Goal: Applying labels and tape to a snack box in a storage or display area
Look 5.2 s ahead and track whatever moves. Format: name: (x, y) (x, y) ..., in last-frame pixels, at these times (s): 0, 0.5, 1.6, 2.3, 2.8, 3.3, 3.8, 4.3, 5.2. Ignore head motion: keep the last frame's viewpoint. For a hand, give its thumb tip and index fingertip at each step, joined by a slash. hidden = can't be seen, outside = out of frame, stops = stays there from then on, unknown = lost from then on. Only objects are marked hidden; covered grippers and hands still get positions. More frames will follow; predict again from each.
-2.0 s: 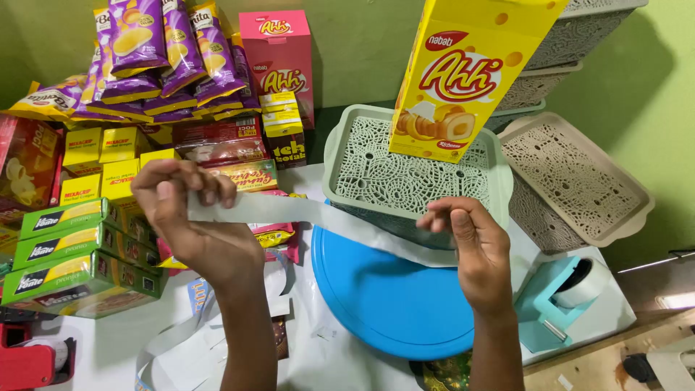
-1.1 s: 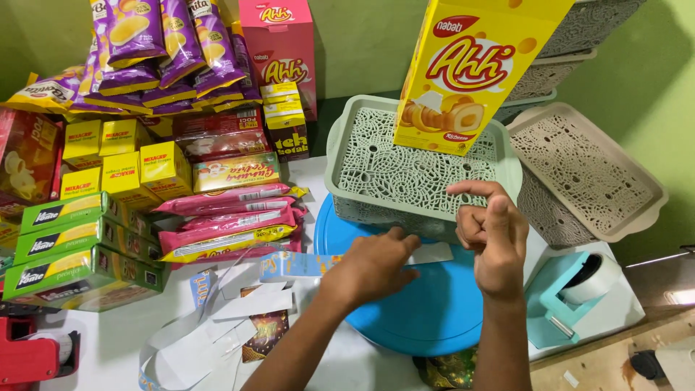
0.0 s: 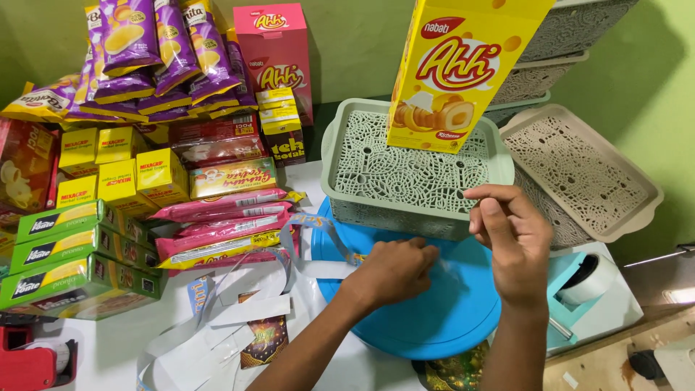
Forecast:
blue printed ribbon strip with white back: (326, 230) (368, 237) (366, 254) (410, 238) (405, 267) (403, 285) (398, 301) (423, 289) (378, 316)
small piece of clear tape: hidden (397, 232) (411, 198) hidden hidden hidden hidden hidden hidden
left hand: (420, 270)/(425, 267) (361, 242)/(371, 228) (379, 225)/(395, 196) (403, 235)/(419, 213) (390, 217)/(413, 191) (395, 247)/(414, 236) (408, 241)/(404, 255) (412, 249)/(415, 231) (411, 224)/(418, 222)
right hand: (487, 199)/(467, 193) (429, 258)/(426, 250) (400, 250)/(402, 245) (435, 223)/(437, 208) (462, 221)/(463, 217) (453, 224)/(453, 222) (456, 211)/(456, 210) (462, 204)/(465, 202) (417, 228)/(420, 216)

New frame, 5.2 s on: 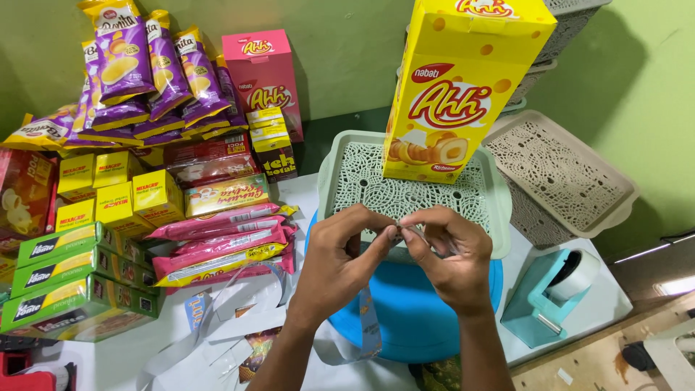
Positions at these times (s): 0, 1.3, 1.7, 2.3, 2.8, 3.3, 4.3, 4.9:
blue printed ribbon strip with white back: (368, 315) (329, 326) (334, 327) (332, 317) (332, 317) (334, 312) (326, 350) (326, 350)
small piece of clear tape: hidden (385, 253) (392, 258) (389, 260) (391, 260) (393, 254) (419, 219) hidden
left hand: (395, 226)/(402, 224) (378, 228)/(385, 238) (377, 226)/(385, 235) (373, 219)/(380, 225) (369, 218)/(379, 222) (365, 217)/(376, 218) (386, 306)/(388, 283) (340, 249)/(341, 249)
right hand: (403, 231)/(404, 219) (395, 249)/(384, 257) (399, 258)/(390, 267) (397, 262)/(388, 269) (398, 265)/(390, 271) (397, 265)/(390, 268) (413, 227)/(412, 214) (371, 284)/(408, 283)

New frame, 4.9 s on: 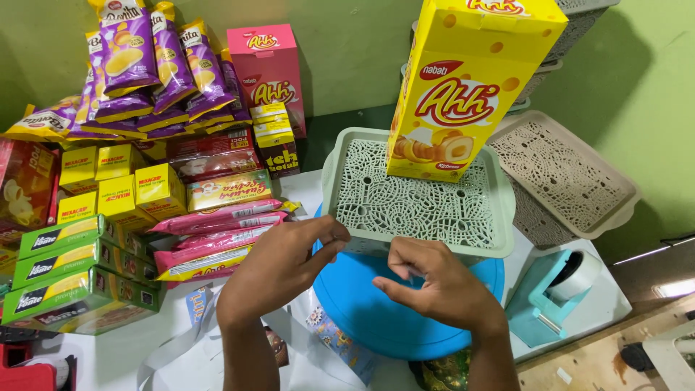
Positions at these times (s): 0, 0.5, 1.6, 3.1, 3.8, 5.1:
blue printed ribbon strip with white back: (331, 335) (331, 335) (313, 339) (180, 289) stops
left hand: (344, 245)/(344, 245) (356, 296)/(379, 289) (280, 358)/(287, 350) (387, 199)/(390, 200) (400, 214)/(382, 197) (397, 212)/(382, 209)
right hand: (374, 280)/(411, 280) (384, 288)/(413, 275) (378, 269)/(409, 270) (398, 237)/(390, 197) (416, 213)/(422, 185) (403, 213)/(401, 202)

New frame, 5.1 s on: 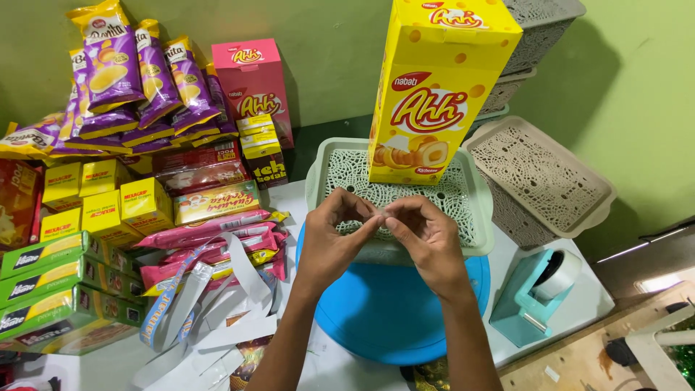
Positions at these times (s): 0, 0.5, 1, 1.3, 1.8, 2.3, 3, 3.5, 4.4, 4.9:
left hand: (380, 218)/(365, 215) (378, 218)/(370, 193) (365, 211)/(377, 206) (375, 214)/(378, 202) (374, 212)/(371, 199) (382, 221)/(384, 211) (385, 223)/(380, 213) (377, 214)/(380, 211) (378, 212)/(378, 206) (373, 215)/(370, 206)
right hand: (386, 218)/(384, 208) (387, 220)/(391, 205) (385, 216)/(391, 201) (384, 213)/(391, 199) (382, 215)/(382, 209) (387, 212)/(390, 198) (397, 204)/(394, 202) (386, 216)/(388, 212) (387, 210)/(386, 209) (381, 215)/(408, 198)

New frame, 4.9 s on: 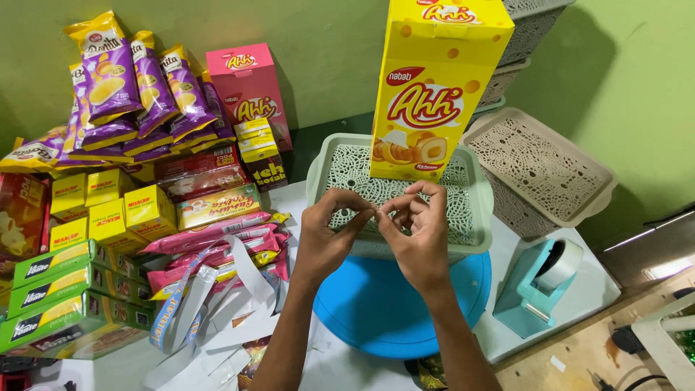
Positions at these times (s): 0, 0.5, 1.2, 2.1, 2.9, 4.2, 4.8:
small piece of clear tape: (376, 210) (383, 209) (373, 221) (369, 216) (401, 221) stops
left hand: (370, 212)/(366, 203) (379, 221)/(378, 209) (369, 224)/(375, 213) (378, 219)/(375, 218) (400, 231)/(402, 213) (397, 229)/(393, 217) (397, 224)/(397, 222)
right hand: (378, 212)/(405, 194) (386, 208)/(394, 198) (369, 235)/(372, 219) (594, 211)/(623, 212) (422, 220)/(428, 199) (402, 224)/(407, 221) (403, 231)/(410, 215)

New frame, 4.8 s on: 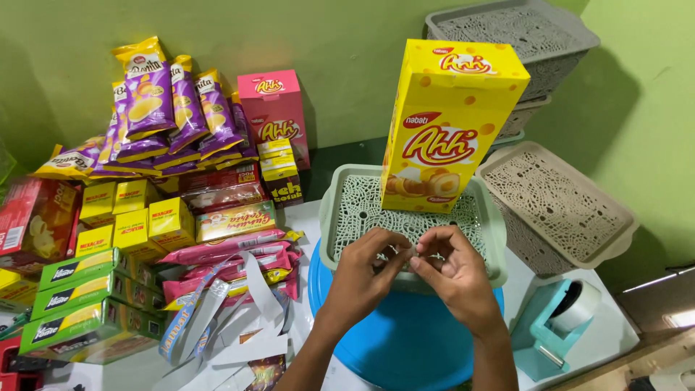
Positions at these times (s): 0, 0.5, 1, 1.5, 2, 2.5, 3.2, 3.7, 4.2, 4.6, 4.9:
tall yellow Ahh snack box: (445, 125) (445, 125) (445, 125) (445, 125) (445, 125) (445, 125) (445, 125) (445, 125) (397, 141) (346, 173) (346, 203)
green lattice basket with lid: (413, 224) (413, 224) (413, 224) (413, 224) (413, 224) (413, 224) (413, 224) (403, 225) (394, 243) (381, 270) (388, 291)
small piece of clear tape: (414, 251) (409, 248) (409, 247) (409, 243) (419, 256) (400, 252) hidden hidden hidden hidden hidden
left hand: (409, 254)/(409, 252) (404, 247)/(410, 241) (404, 247)/(410, 237) (403, 244)/(413, 234) (417, 260)/(418, 256) (397, 254)/(410, 247) (379, 256)/(381, 255) (350, 246)/(361, 233) (370, 301)/(376, 276) (322, 275)/(315, 287) (357, 369)/(355, 361)
right hand: (414, 260)/(422, 244) (409, 253)/(414, 241) (409, 253)/(414, 239) (408, 250)/(413, 242) (590, 244)/(661, 262) (441, 238)/(443, 222) (408, 246)/(411, 258) (409, 251)/(406, 249) (412, 258)/(415, 253) (408, 274)/(408, 258) (405, 281)/(404, 259)

